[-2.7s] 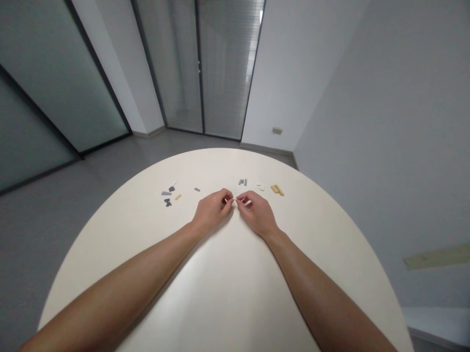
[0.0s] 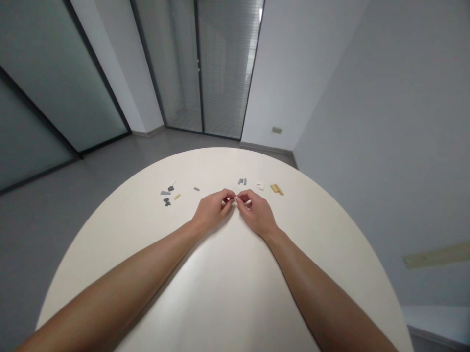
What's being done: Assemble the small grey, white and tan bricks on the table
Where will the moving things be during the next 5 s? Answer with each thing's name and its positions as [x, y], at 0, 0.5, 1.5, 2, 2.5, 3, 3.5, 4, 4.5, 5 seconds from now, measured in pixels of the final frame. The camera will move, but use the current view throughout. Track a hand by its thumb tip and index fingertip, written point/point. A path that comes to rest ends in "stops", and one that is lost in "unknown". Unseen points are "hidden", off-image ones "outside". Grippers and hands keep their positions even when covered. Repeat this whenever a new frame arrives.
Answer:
small white brick: [236, 198] [236, 199] [234, 198] [235, 199] [237, 200] [237, 200] [235, 199] [234, 200] [235, 199] [248, 196]
right hand: [238, 200]/[237, 199] [239, 200]/[237, 200] [237, 201]/[236, 200] [237, 202]/[234, 200] [237, 202]/[236, 196] [237, 203]/[236, 198] [238, 201]/[235, 199] [237, 204]/[235, 201] [238, 202]/[237, 199] [251, 198]/[251, 195]

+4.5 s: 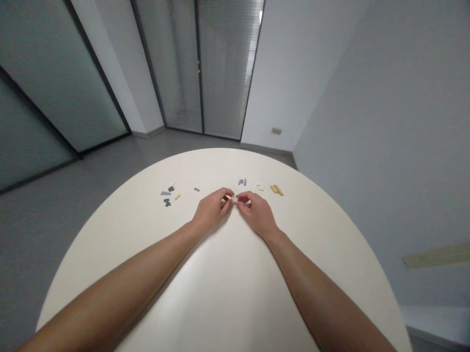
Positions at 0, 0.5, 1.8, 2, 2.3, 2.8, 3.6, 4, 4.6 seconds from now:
small grey brick: [197, 190] [197, 190] [197, 190] [197, 190] [197, 190] [197, 190] [221, 200] [234, 206] [237, 203]
small white brick: [235, 199] [248, 196] [261, 188] [261, 188] [261, 188] hidden hidden [262, 189] [262, 189]
right hand: [238, 202]/[237, 199] [251, 198]/[250, 195] [264, 188]/[266, 186] [264, 189]/[266, 187] [264, 190]/[265, 187] [255, 197]/[253, 196] [251, 202]/[250, 197] [243, 210]/[239, 203] [242, 206]/[237, 205]

